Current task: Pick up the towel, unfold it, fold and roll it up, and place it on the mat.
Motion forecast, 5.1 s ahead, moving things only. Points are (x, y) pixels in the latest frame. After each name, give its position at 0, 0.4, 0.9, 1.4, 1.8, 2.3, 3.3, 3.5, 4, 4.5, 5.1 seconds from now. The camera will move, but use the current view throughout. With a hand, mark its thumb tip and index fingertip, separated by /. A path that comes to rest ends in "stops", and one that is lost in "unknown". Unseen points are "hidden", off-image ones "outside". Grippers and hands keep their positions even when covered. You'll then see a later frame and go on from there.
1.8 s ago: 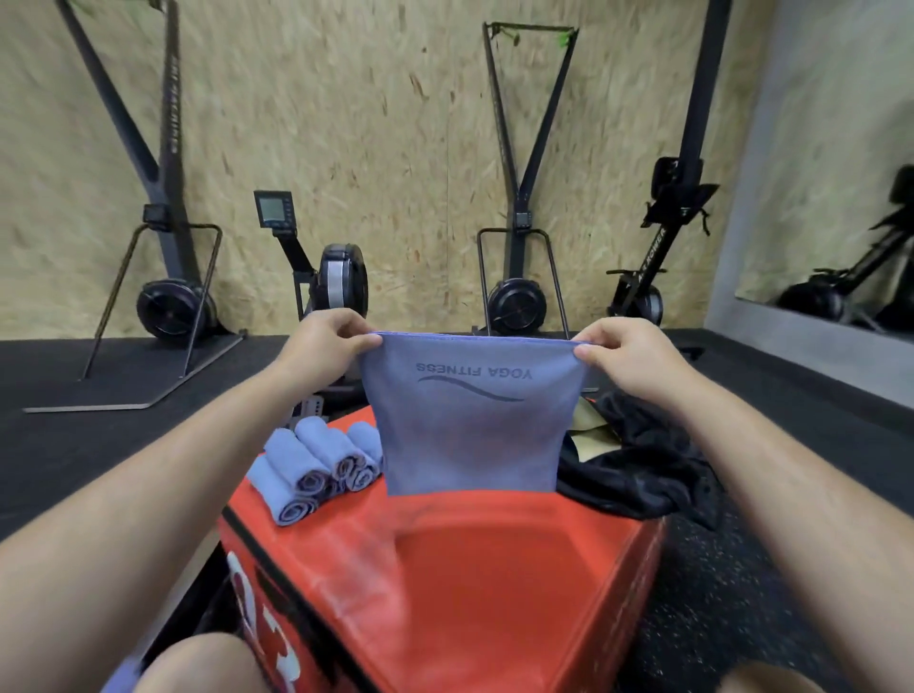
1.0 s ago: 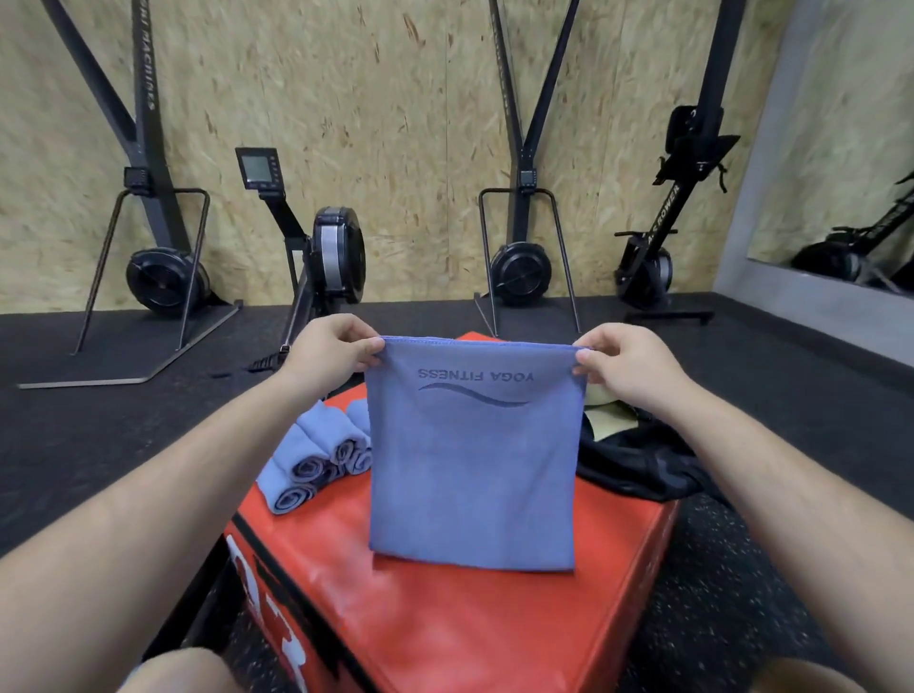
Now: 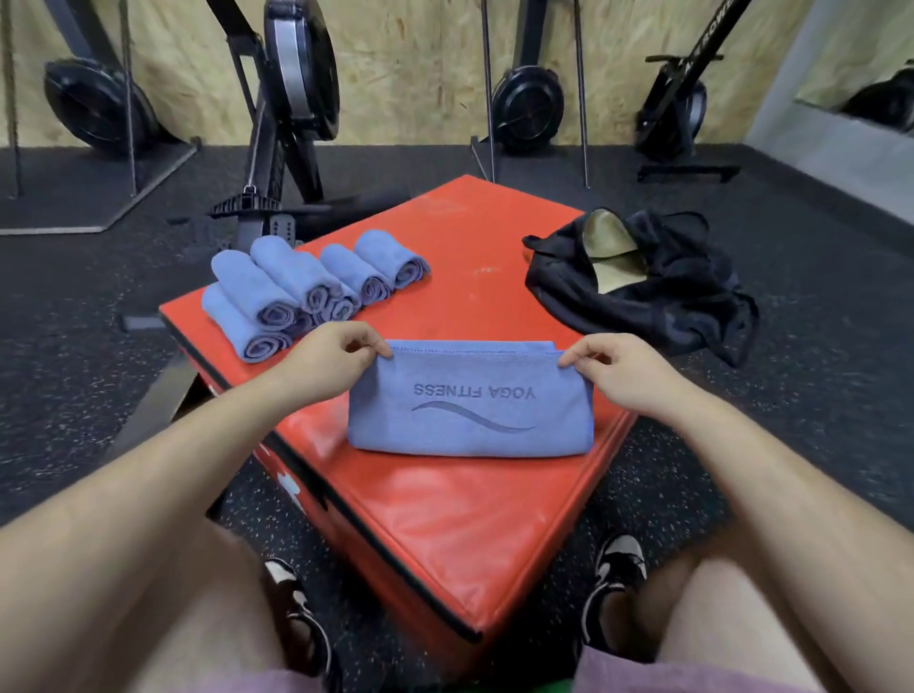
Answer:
blue towel with Yoga Fitness logo: (471, 400) (468, 385) (466, 389) (465, 386) (468, 385) (468, 377) stops
left hand: (365, 349)/(388, 358) (383, 336)/(395, 337) (382, 341)/(390, 343) (449, 366)/(449, 343) (428, 360)/(417, 335) (442, 363)/(447, 357) (452, 449)/(442, 439) (450, 432)/(441, 428) (421, 424)/(427, 414) (418, 415)/(433, 417) (420, 406)/(438, 394)
right hand: (578, 363)/(562, 370) (548, 350)/(537, 346) (550, 356)/(540, 347) (485, 365)/(493, 340) (514, 359)/(532, 333) (451, 386)/(463, 373) (478, 476)/(486, 440) (504, 441)/(493, 426) (518, 431)/(510, 420) (518, 415)/(509, 422) (519, 420)/(514, 406)

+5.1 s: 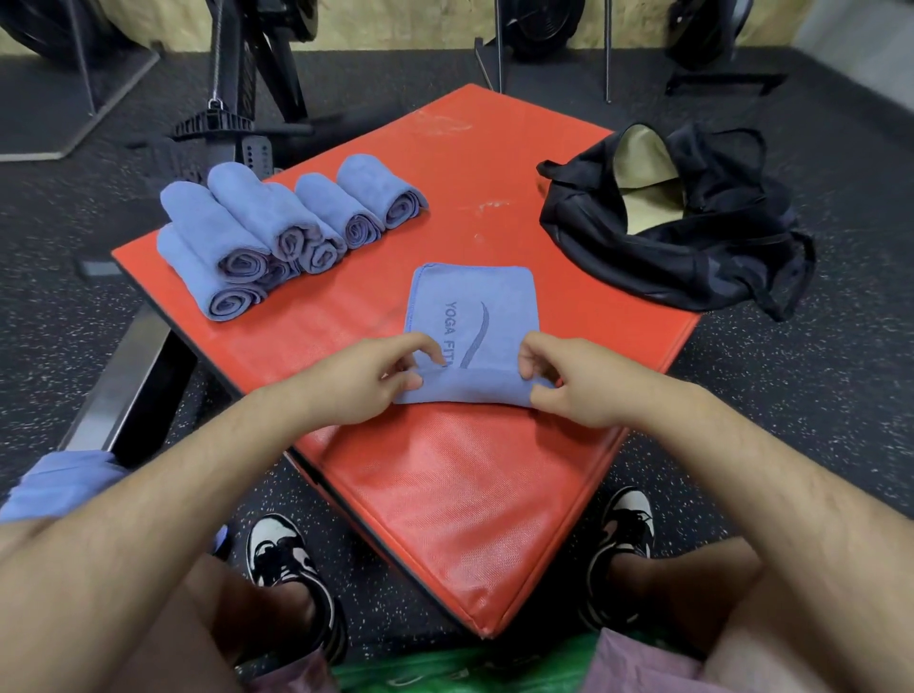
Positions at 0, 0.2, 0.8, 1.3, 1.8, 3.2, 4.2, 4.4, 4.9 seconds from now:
blue towel with Yoga Fitness logo: (473, 337) (473, 333) (471, 347) (470, 341) (470, 354) (478, 327) (410, 199) (396, 194) (337, 192)
left hand: (417, 378)/(437, 364) (413, 357)/(430, 361) (421, 381)/(428, 360) (428, 371)/(431, 352) (423, 359)/(429, 340) (457, 344)/(470, 292) (362, 216)/(329, 152) (379, 188)/(355, 161) (343, 193)/(301, 128)
right hand: (533, 395)/(527, 379) (533, 378)/(525, 378) (534, 389)/(527, 365) (521, 371)/(511, 355) (521, 362)/(503, 347) (499, 348)/(494, 306) (455, 219)/(463, 162) (441, 225)/(418, 181) (364, 230)/(365, 186)

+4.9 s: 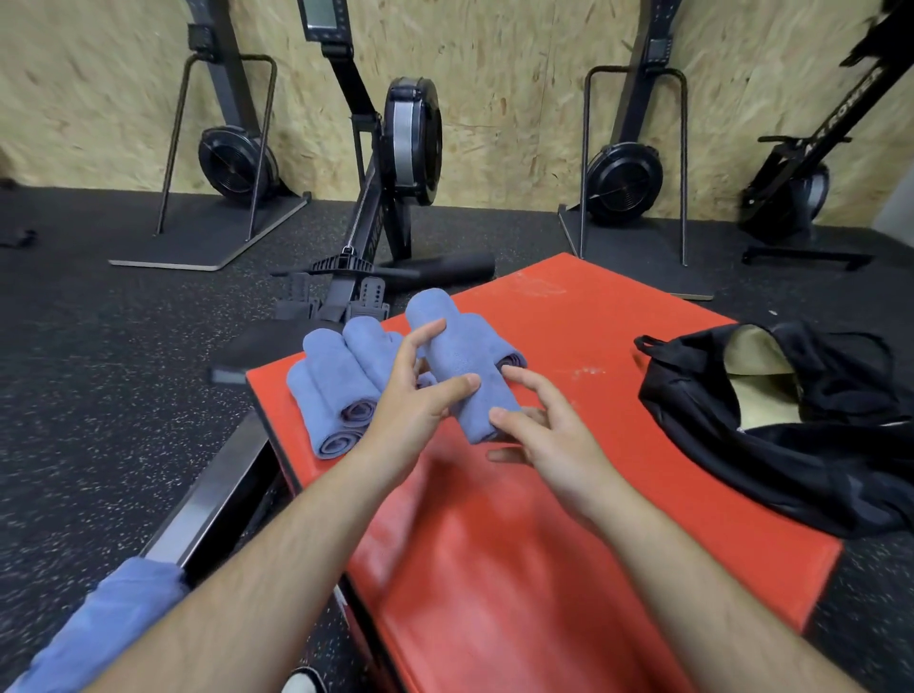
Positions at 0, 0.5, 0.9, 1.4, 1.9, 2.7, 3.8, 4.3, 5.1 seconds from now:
blue towel with Yoga Fitness logo: (463, 366) (431, 313) (413, 335) stops
plain blue towel: (108, 619) (108, 619) (108, 619) (108, 619) (108, 619) (103, 684) (376, 398) (561, 491) (559, 504)
left hand: (480, 382)/(452, 323) (416, 341)/(398, 304) (409, 363)/(403, 355) (321, 401)/(315, 367) (131, 556)/(139, 525) (33, 682)/(61, 652) (311, 364)/(319, 352) (567, 407)/(583, 399) (570, 461)/(553, 452)
right hand: (492, 416)/(498, 375) (454, 348)/(451, 316) (430, 365)/(432, 341) (333, 399)/(336, 375) (149, 551)/(149, 522) (66, 646)/(79, 648) (382, 336)/(387, 327) (596, 422)/(591, 434) (630, 507)/(629, 498)

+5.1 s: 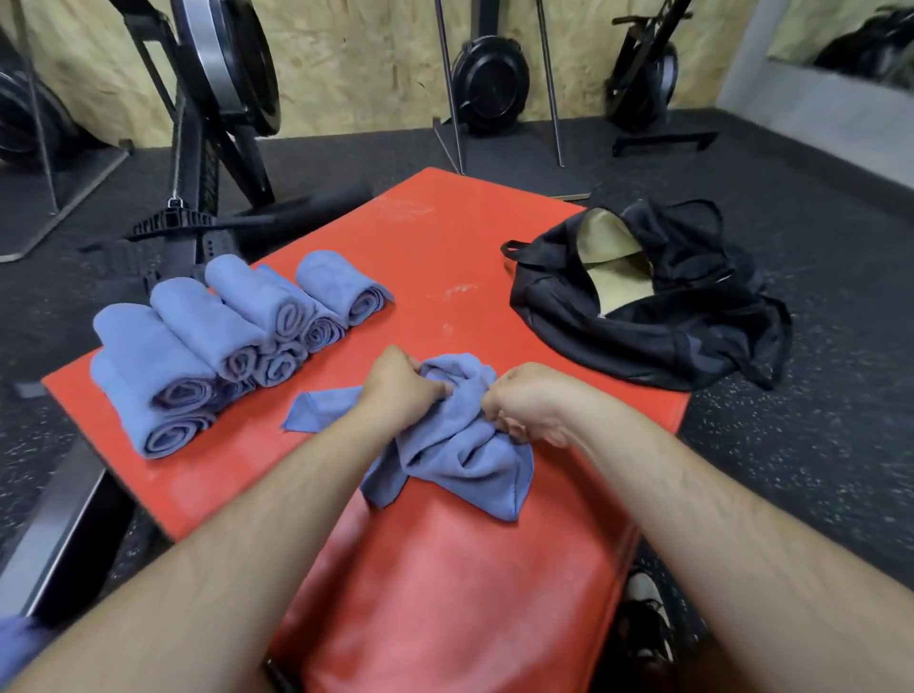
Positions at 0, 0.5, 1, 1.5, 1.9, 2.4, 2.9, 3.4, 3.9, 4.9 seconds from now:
plain blue towel: (446, 432) (437, 408) (441, 433) (434, 426) (415, 391) (413, 371) hidden (462, 545) (444, 255) (448, 440)
left hand: (441, 388)/(417, 384) (331, 319)/(326, 317) (337, 362)/(319, 358) (322, 358)/(313, 366) (239, 272)/(237, 280) outside/(118, 0) outside (122, 118)/(135, 125) (245, 200)/(256, 199) (432, 464)/(418, 413)
right hand: (500, 419)/(495, 410) (547, 321)/(528, 315) (532, 408)/(548, 418) (503, 390)/(483, 384) (552, 288)/(534, 268) outside/(641, 26) outside (695, 133)/(685, 117) (614, 213)/(604, 207) (477, 464)/(489, 406)

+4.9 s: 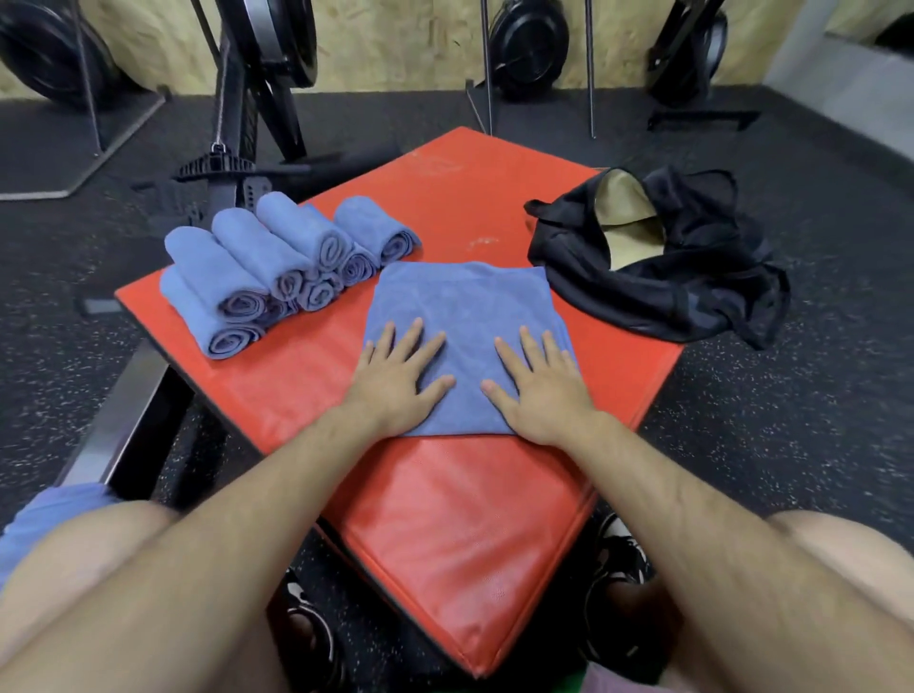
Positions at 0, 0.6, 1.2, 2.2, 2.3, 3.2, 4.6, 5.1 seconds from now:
plain blue towel: (466, 347) (467, 394) (468, 431) (467, 424) (467, 424) (464, 408) (456, 299) (471, 328)
left hand: (449, 378)/(438, 340) (458, 420)/(449, 374) (471, 348)/(464, 318) (396, 330)/(389, 325) (393, 329)/(387, 324) (397, 303)/(395, 300) (271, 127)/(251, 136) (172, 81)/(159, 116)
right hand: (487, 384)/(501, 339) (473, 424)/(487, 376) (494, 348)/(502, 317) (531, 328)/(534, 313) (535, 326)/(535, 312) (556, 313)/(557, 314) (650, 146)/(650, 146) (770, 113)/(765, 133)

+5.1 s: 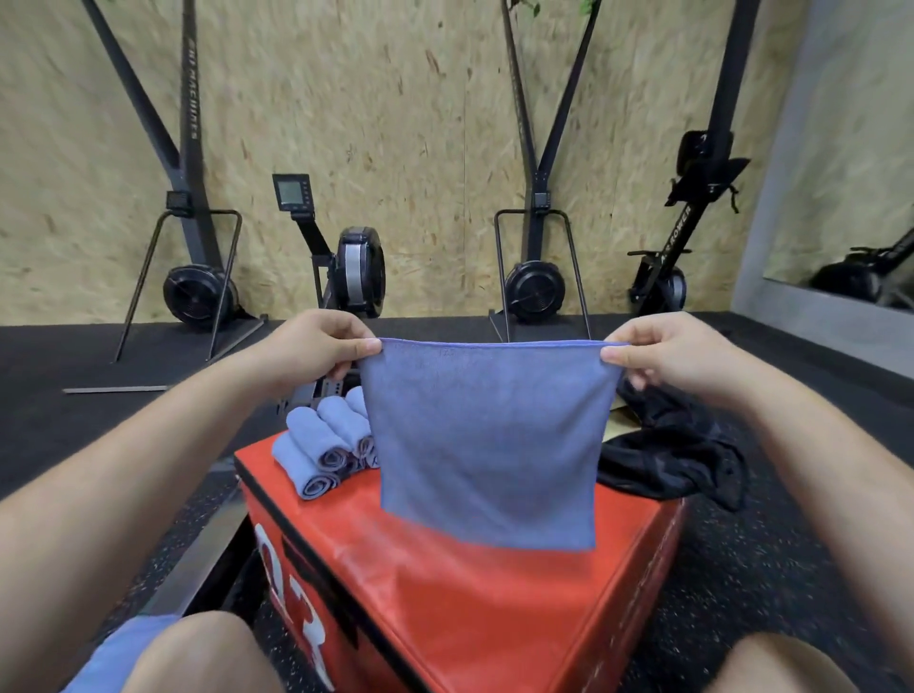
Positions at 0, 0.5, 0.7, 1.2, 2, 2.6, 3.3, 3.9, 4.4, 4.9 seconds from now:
plain blue towel: (488, 443) (490, 445) (491, 417) (490, 534) (492, 519) (490, 513) (491, 517) (486, 504) (484, 495) (481, 498)
left hand: (378, 343)/(367, 354) (404, 381)/(401, 384) (405, 395)/(404, 398) (405, 515)/(403, 517) (416, 479)/(413, 484) (440, 473)/(433, 469) (454, 502)/(434, 476) (468, 497)/(472, 490) (472, 536)/(475, 517) (485, 571)/(481, 551)
right hand: (604, 354)/(606, 361) (583, 392)/(580, 392) (579, 407)/(577, 407) (589, 541)/(587, 538) (566, 484)/(566, 488) (541, 479)/(544, 466) (537, 502)/(546, 482) (478, 512)/(490, 505) (479, 553)/(480, 535) (508, 574)/(501, 540)

